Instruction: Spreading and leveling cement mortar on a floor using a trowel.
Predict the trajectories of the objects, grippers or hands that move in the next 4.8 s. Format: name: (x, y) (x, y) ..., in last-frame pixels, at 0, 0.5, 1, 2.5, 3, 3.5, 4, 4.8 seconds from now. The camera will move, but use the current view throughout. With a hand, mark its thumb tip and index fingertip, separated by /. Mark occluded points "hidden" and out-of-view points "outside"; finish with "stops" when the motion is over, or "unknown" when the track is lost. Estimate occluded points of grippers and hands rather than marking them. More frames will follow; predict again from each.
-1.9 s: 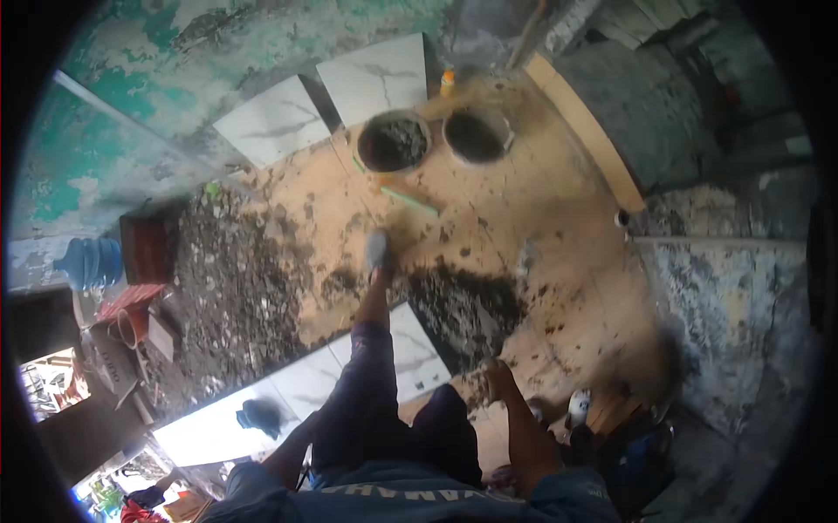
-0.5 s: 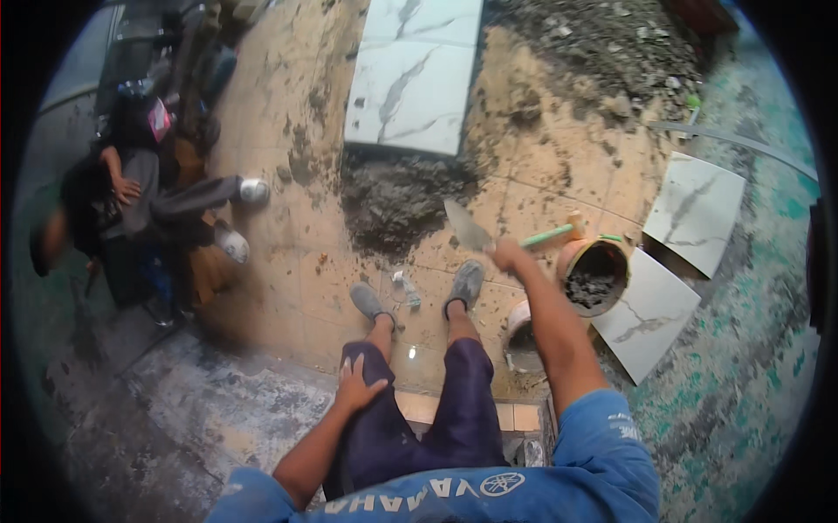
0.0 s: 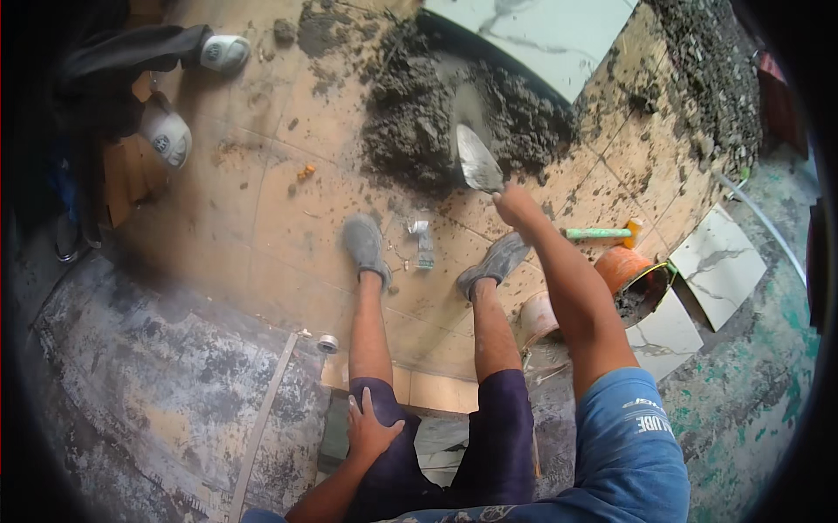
steel trowel with wooden handle: (481, 166) (438, 143) (401, 161) (395, 173) (451, 177) (486, 187) (532, 155) (500, 154)
left hand: (400, 425)/(363, 390) (389, 426)/(355, 388) (385, 422)/(354, 384) (384, 420)/(353, 383) unknown
right hand: (492, 194)/(503, 194) (436, 176)/(451, 180) (394, 193)/(411, 197) (407, 204)/(419, 200) (460, 213)/(465, 210) (489, 217)/(494, 216) (539, 195)/(541, 188) (511, 194)/(510, 193)

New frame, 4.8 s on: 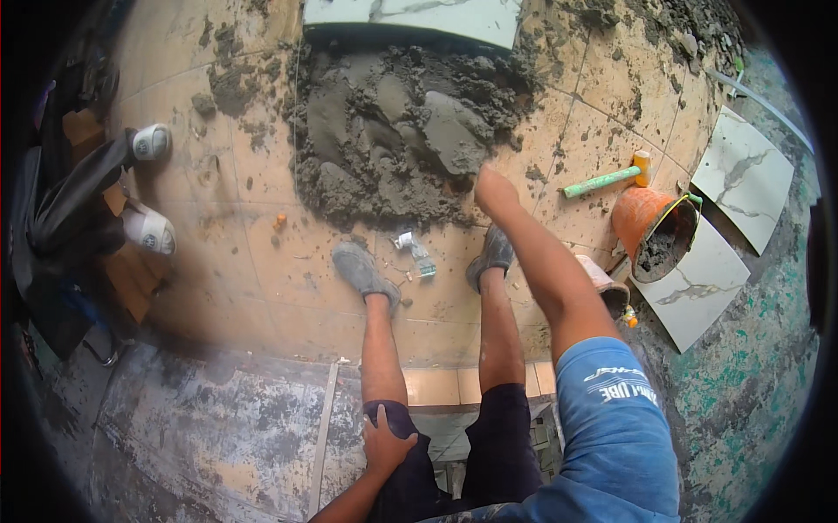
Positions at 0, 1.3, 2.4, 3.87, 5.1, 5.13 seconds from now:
steel trowel with wooden handle: (458, 141) (441, 184) (528, 149) (615, 51) (495, 209) (496, 203)
left hand: (414, 437)/(377, 406) (418, 432)/(384, 402) (410, 433)/(374, 402) (432, 430)/(389, 404) (397, 433)/(365, 402) (396, 433)/(364, 403)
right hand: (483, 179)/(484, 178) (464, 227)/(468, 218) (490, 177)/(504, 173) (618, 94)/(621, 84) (463, 240)/(481, 224) (470, 235)/(489, 221)

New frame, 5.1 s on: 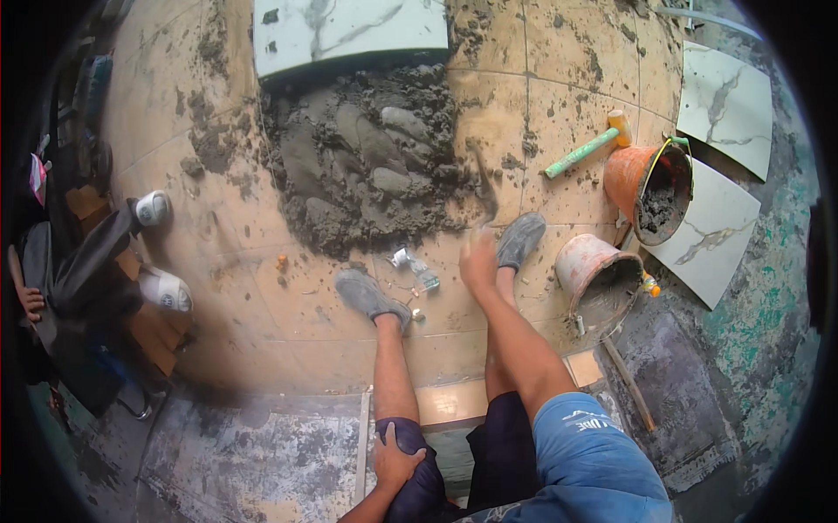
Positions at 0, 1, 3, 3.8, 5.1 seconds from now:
steel trowel with wooden handle: (484, 196) (458, 206) (541, 88) stops
orange bucket with yellow handle: (649, 190) (649, 190) (575, 478) (388, 212) (467, 306)
left hand: (427, 450)/(391, 423) (433, 450)/(395, 422) (383, 380)/(531, 342) (326, 251)/(343, 230) (459, 391)/(407, 346)
right hand: (468, 236)/(485, 218) (466, 229)/(480, 237) unknown

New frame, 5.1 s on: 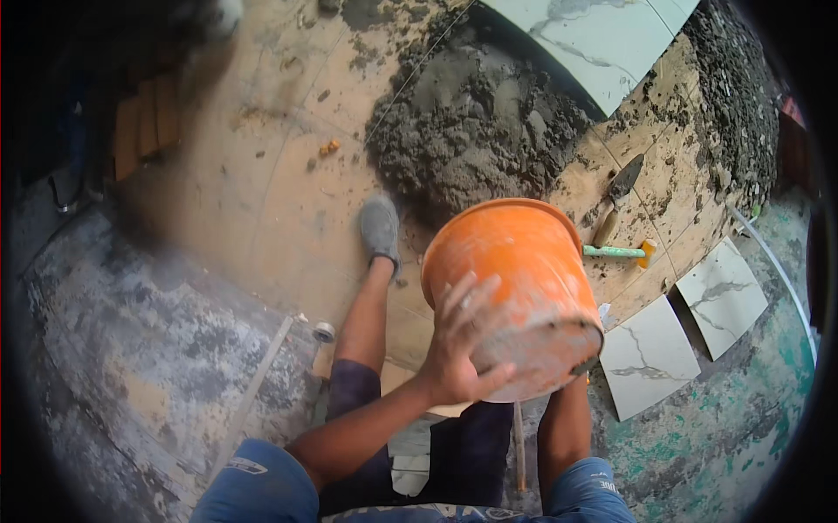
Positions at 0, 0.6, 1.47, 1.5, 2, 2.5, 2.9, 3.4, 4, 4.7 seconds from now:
orange bucket with yellow handle: (513, 298) (408, 295) (502, 369) (511, 367) (557, 320) (570, 275) (565, 288) (567, 306) (533, 329) (543, 318)
left hand: (506, 361)/(503, 302) (379, 277)/(362, 265) (395, 363)/(443, 342) (394, 350)/(454, 340) (450, 350)/(496, 327) (551, 280)/(536, 276) (547, 309)/(534, 296) (547, 332)/(537, 315) (499, 366)/(493, 342) (507, 336)/(503, 316)
right hand: (564, 264)/(555, 266) (459, 277)/(467, 281) (506, 451)/(503, 444) (507, 448)/(506, 443) (519, 433)/(533, 416) (625, 251)/(630, 253) (596, 262)/(601, 257) (574, 347)/(576, 329) (584, 331)/(587, 330) (607, 210)/(600, 210)

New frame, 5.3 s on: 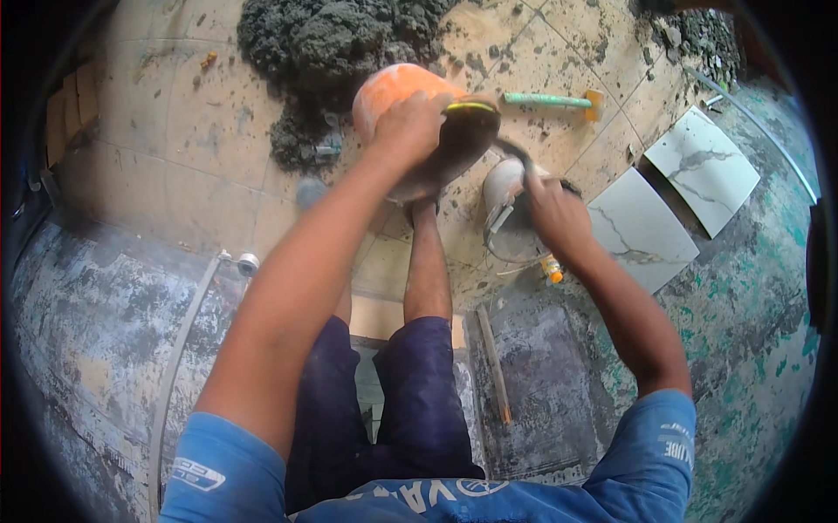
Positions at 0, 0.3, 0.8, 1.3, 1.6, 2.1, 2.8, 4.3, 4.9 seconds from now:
steel trowel with wooden handle: (521, 160) (485, 146) (382, 205) (456, 205) (464, 172) (450, 216) (372, 210) (343, 198) (401, 180)
orange bucket with yellow handle: (429, 128) (421, 138) (394, 162) (401, 162) (397, 168) (397, 164) (389, 173) (381, 174) (391, 149)
left hand: (435, 115)/(437, 100) (424, 114)/(432, 89) (373, 140)/(377, 119) (408, 171)/(406, 145) (397, 173)/(396, 147) (401, 169)/(399, 146) (339, 169)/(335, 153) (321, 159)/(326, 153) (320, 200)/(322, 193)
right hand: (537, 195)/(535, 172) (486, 159)/(489, 157) (388, 222)/(392, 231) (485, 247)/(485, 238) (492, 209)/(497, 202) (490, 254)/(495, 248) (393, 232)/(386, 238) (346, 202)/(347, 213) (400, 195)/(402, 204)

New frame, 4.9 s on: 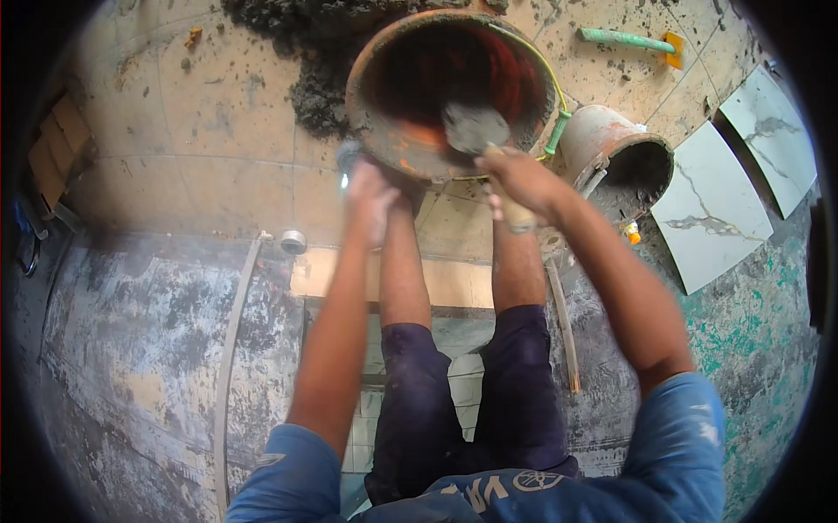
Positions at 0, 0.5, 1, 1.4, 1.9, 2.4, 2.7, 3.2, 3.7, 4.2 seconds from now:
steel trowel with wooden handle: (482, 141) (411, 161) (434, 178) (433, 184) (454, 261) (449, 175) (449, 219) (519, 228) (528, 195) (518, 405)
orange bucket with yellow handle: (453, 97) (450, 103) (447, 119) (447, 120) (446, 118) (461, 130) (459, 129) (464, 133) (472, 155) (681, 419)
left hand: (371, 169)/(372, 157) (369, 153)/(401, 144) (373, 89)/(362, 93) (376, 65)/(363, 90) (378, 79)/(370, 93) (386, 88)/(382, 107) (384, 91)/(382, 106) (442, 78)/(415, 73) (420, 146)/(424, 117) (531, 492)/(602, 497)
right hand: (479, 159)/(483, 170) (423, 178)/(423, 196) (438, 236)/(455, 220) (441, 218)/(452, 214) (450, 294)/(453, 277) (449, 213)/(444, 235) (448, 245)/(449, 266) (502, 271)/(512, 265) (525, 253)/(539, 244) (535, 416)/(513, 417)

